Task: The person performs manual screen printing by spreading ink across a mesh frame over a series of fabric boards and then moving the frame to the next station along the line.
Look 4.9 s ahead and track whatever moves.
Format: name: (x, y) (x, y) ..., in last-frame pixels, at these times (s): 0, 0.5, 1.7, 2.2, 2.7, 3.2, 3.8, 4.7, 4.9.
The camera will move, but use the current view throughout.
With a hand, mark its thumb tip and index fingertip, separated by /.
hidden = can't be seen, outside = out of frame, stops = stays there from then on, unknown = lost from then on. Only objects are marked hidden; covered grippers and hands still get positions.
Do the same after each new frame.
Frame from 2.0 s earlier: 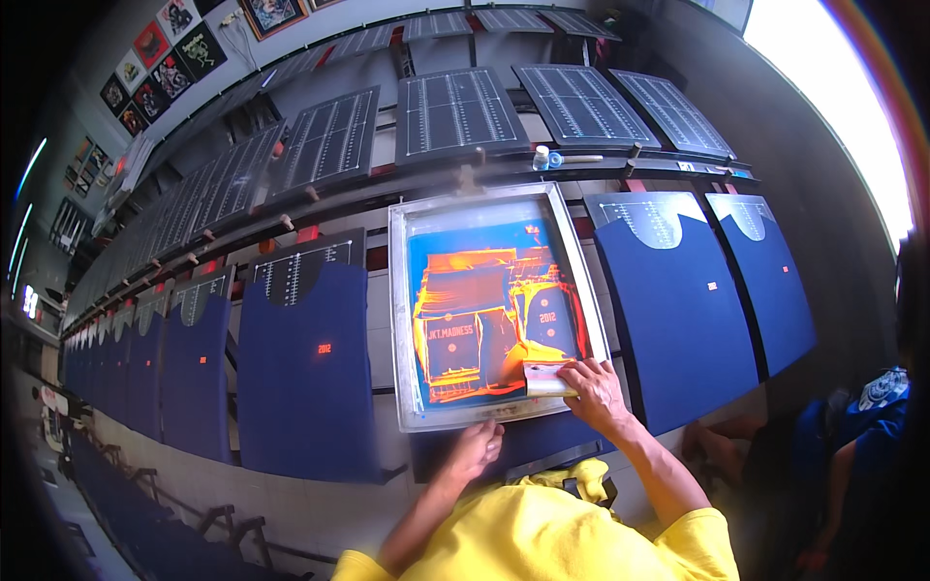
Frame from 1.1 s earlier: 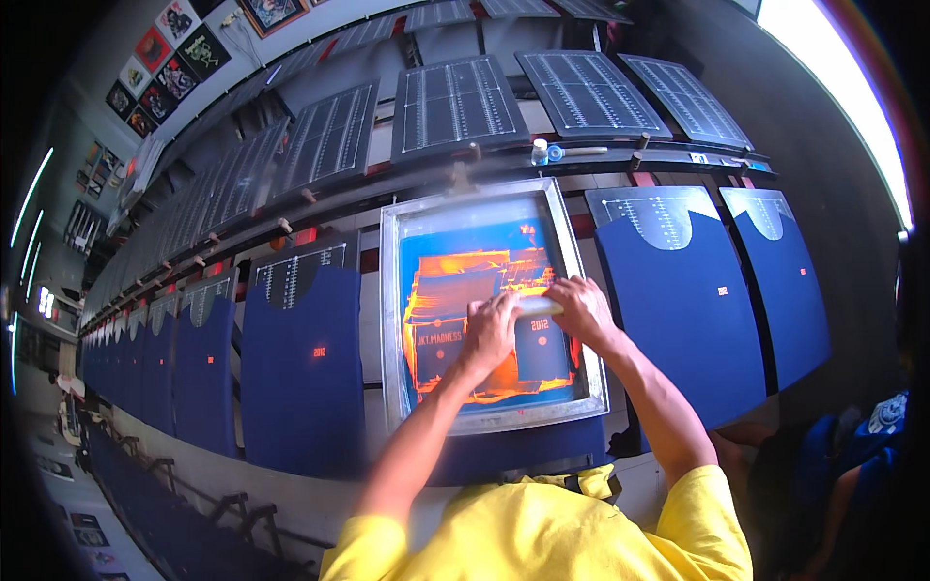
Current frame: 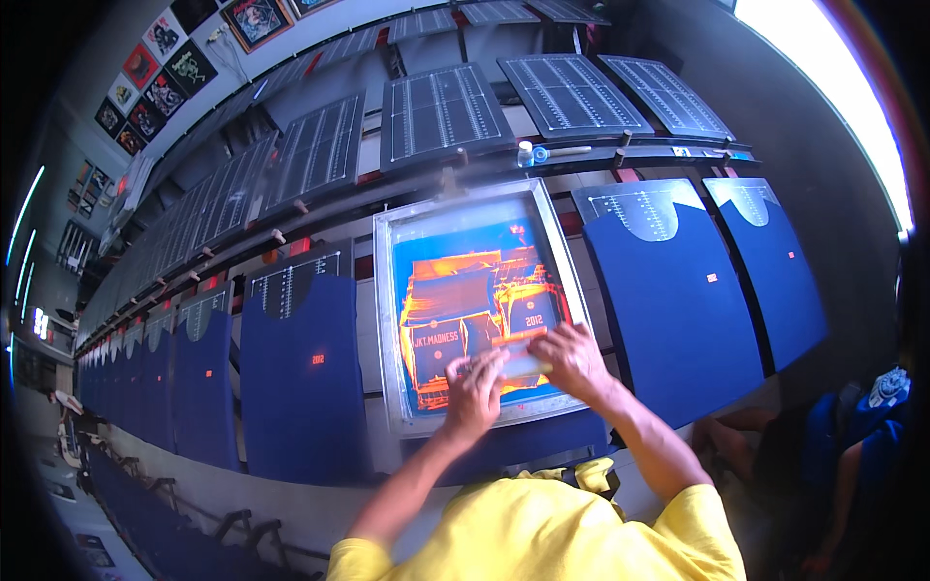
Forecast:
aluminium screen printing frame with blue mesh: (478, 302) (478, 302) (443, 318) (300, 360) (288, 342) (285, 344) (281, 344) (304, 339) (303, 341)
metal-handled squeegee: (520, 359) (531, 399) (329, 425) (329, 425) (329, 425) (329, 425) (325, 428) (332, 342) (332, 333)
left hand: (499, 373)/(505, 355) (513, 429)/(515, 408) (357, 385)/(356, 368) (249, 409)/(257, 399) (244, 383)/(252, 375) (247, 386)/(254, 380) (240, 410)/(241, 398) (312, 436)/(321, 449) (310, 439)/(318, 449)
right hand: (546, 362)/(536, 349) (537, 429)/(537, 396) (603, 348)/(590, 320) (410, 396)/(414, 366) (379, 366)/(385, 345) (381, 370)/(388, 348) (335, 445)/(322, 416) (341, 357)/(330, 342) (343, 344)/(334, 330)

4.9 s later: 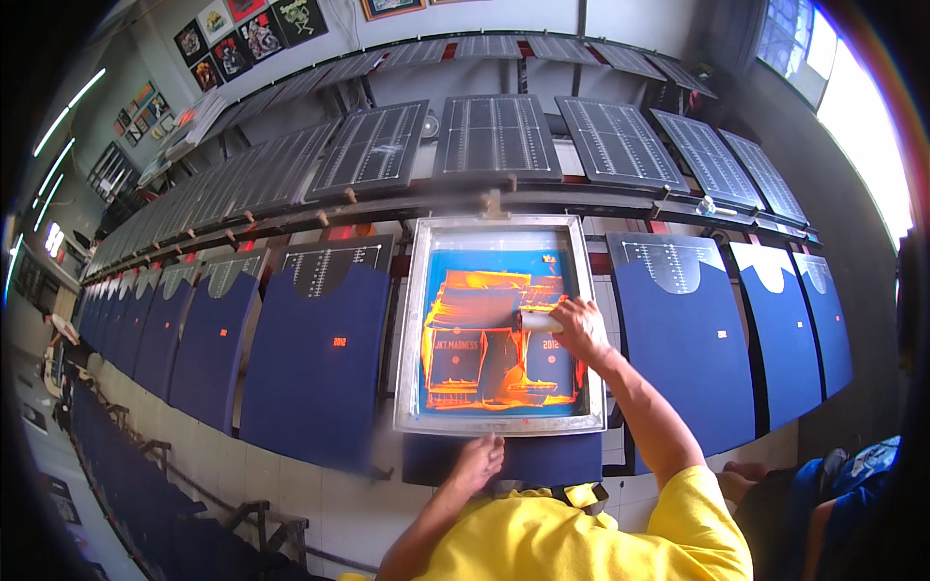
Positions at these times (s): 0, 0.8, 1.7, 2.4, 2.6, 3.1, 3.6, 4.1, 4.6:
aluminium screen printing frame with blue mesh: (498, 322) (502, 321) (502, 321) (502, 321) (502, 321) (501, 319) (502, 320) (487, 324) (351, 337)
metal-handled squeegee: (541, 320) (552, 394) (552, 407) (536, 404) (538, 414) (535, 423) stops
left hand: (490, 432)/(502, 443) (538, 412)/(537, 382) (539, 427)/(546, 406) (524, 422)/(532, 401) (525, 443)/(531, 422) (433, 381)/(426, 360) (400, 371)/(397, 363) (388, 370)/(387, 360) (273, 377)/(283, 370)
right hand: (557, 333)/(554, 317) (572, 409)/(564, 387) (572, 420)/(563, 403) (556, 415)/(548, 398) (541, 439)/(545, 411) (586, 384)/(592, 367) (610, 368)/(601, 354) (643, 376)/(617, 357) (487, 393)/(473, 369)

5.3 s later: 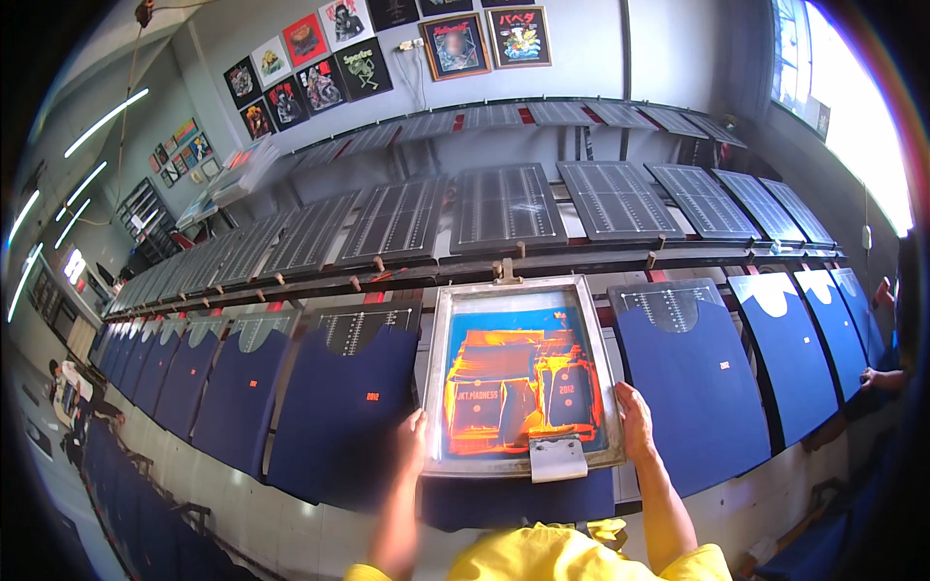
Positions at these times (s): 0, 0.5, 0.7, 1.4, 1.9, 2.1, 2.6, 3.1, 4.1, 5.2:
aluminium screen printing frame with blue mesh: (517, 375) (516, 372) (511, 372) (515, 374) (515, 374) (515, 374) (515, 374) (515, 374) (511, 380) (439, 382)
metal-handled squeegee: (557, 456) (557, 456) (557, 456) (550, 441) (559, 411) (556, 378) (558, 420) (551, 423) (391, 481) (391, 481)
left hand: (420, 411)/(423, 410) (415, 412)/(425, 413) (416, 414)/(418, 414) (536, 451)/(543, 434) (543, 421)/(549, 405) (541, 385)/(547, 375) (545, 432)/(550, 416) (536, 437)/(542, 420) (421, 421)/(412, 407) (322, 433)/(330, 424)
right hand: (631, 393)/(620, 384) (625, 400)/(615, 387) (610, 404)/(608, 391) (568, 455)/(562, 436) (579, 414)/(571, 406) (572, 388)/(571, 376) (578, 424)/(573, 415) (573, 425)/(565, 415) (607, 410)/(610, 399) (543, 437)/(530, 420)

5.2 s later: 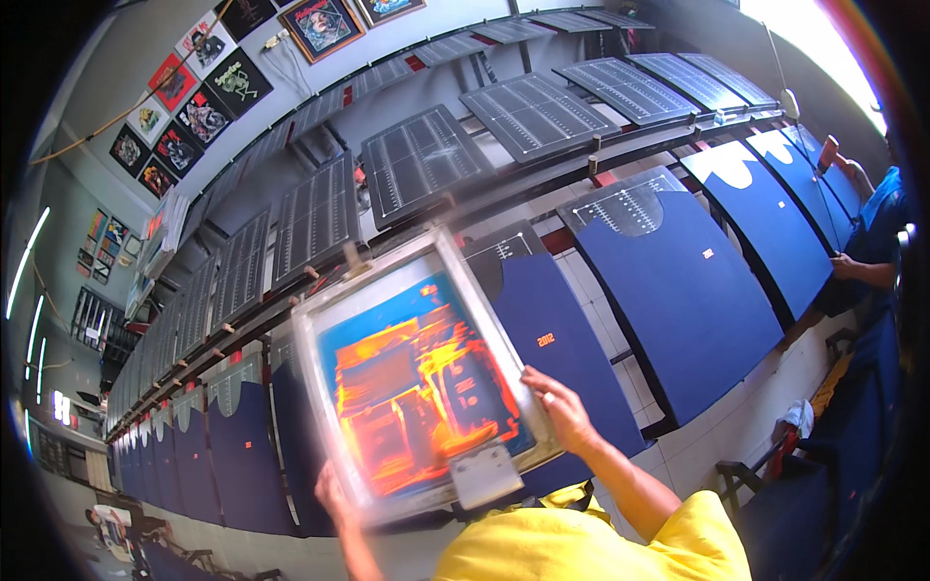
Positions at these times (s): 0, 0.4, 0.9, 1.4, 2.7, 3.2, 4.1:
aluminium screen printing frame with blue mesh: (414, 378) (362, 419) (335, 420) (329, 405) (327, 407) (340, 399) (337, 401)
metal-handled squeegee: (484, 474) (484, 474) (484, 474) (484, 474) (331, 489) (338, 465) (353, 401)
left hand: (326, 470)/(331, 457) (298, 513)/(305, 503) (292, 470)/(299, 466) (289, 444)/(294, 437) (306, 464)/(312, 457) (371, 485)/(381, 492) (362, 495)/(375, 498)
right hand: (544, 399)/(524, 382) (467, 438)/(452, 425) (444, 434)/(436, 420) (432, 414)/(429, 400) (404, 485)/(393, 458) (397, 460)/(380, 445) (379, 408)/(385, 387)

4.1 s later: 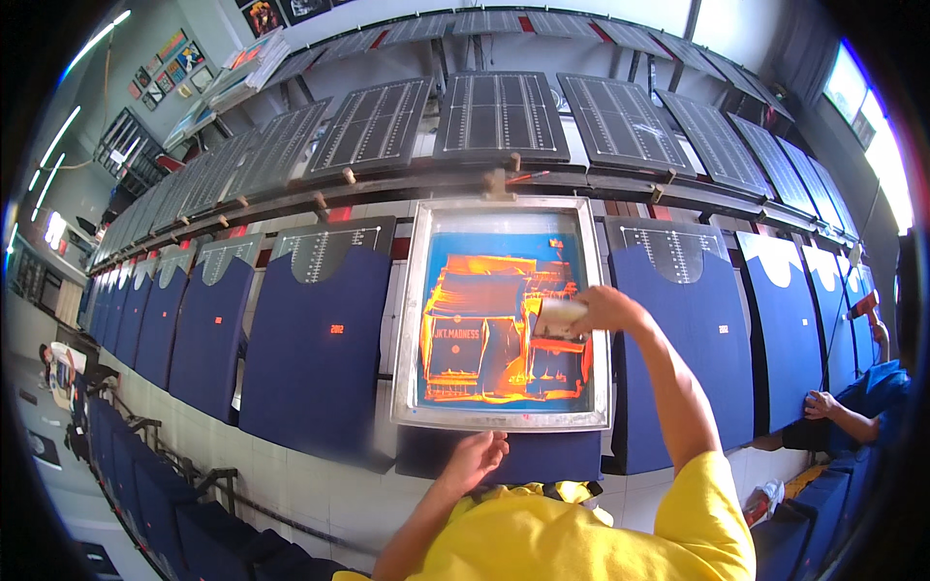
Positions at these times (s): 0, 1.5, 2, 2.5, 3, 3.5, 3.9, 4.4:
aluminium screen printing frame with blue mesh: (503, 312) (505, 309) (505, 309) (505, 309) (505, 308) (505, 308) (423, 319) (325, 316)
metal-handled squeegee: (561, 318) (551, 381) (547, 343) (545, 396) (540, 413) stops
left hand: (489, 432)/(503, 437) (535, 391)/(542, 371) (527, 358)/(536, 340) (523, 432)/(531, 412) (404, 353)/(398, 339) (409, 347)/(409, 338) (327, 359)/(332, 348) (254, 345)/(263, 340)
right hand: (571, 335)/(574, 315) (571, 384)/(564, 371) (565, 351)/(557, 341) (536, 438)/(548, 401) (605, 357)/(609, 339) (637, 352)/(620, 337) (571, 386)/(558, 353) (412, 360)/(420, 339)

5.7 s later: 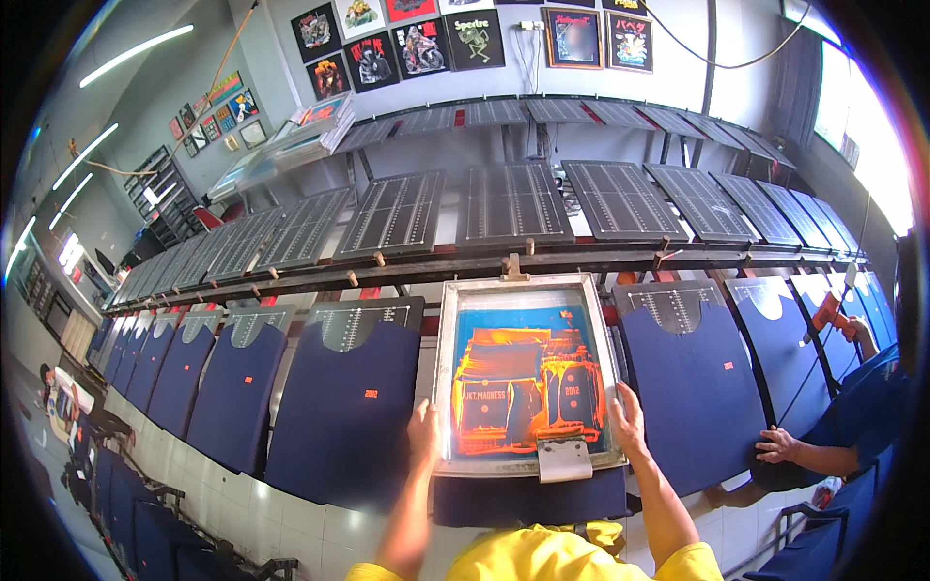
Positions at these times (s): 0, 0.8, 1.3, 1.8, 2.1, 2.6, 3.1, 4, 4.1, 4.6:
metal-handled squeegee: (564, 459) (573, 406) (566, 361) (570, 442) (573, 464) (568, 408) (566, 395) (555, 459) (553, 457) (556, 465)
left hand: (432, 406)/(428, 403) (524, 473)/(529, 483) (519, 483)/(531, 484) (545, 463)/(543, 444) (561, 466)/(568, 446) (553, 412)/(562, 393) (553, 403)/(559, 385) (534, 482)/(539, 462) (519, 471)/(522, 450) (429, 424)/(426, 421)
right hand: (613, 404)/(618, 386) (585, 418)/(581, 398) (569, 370)/(572, 349) (592, 448)/(585, 431) (597, 467)/(588, 446) (589, 407)/(583, 395) (585, 394)/(580, 385) (555, 482)/(563, 454) (568, 466)/(575, 444) (618, 411)/(614, 400)

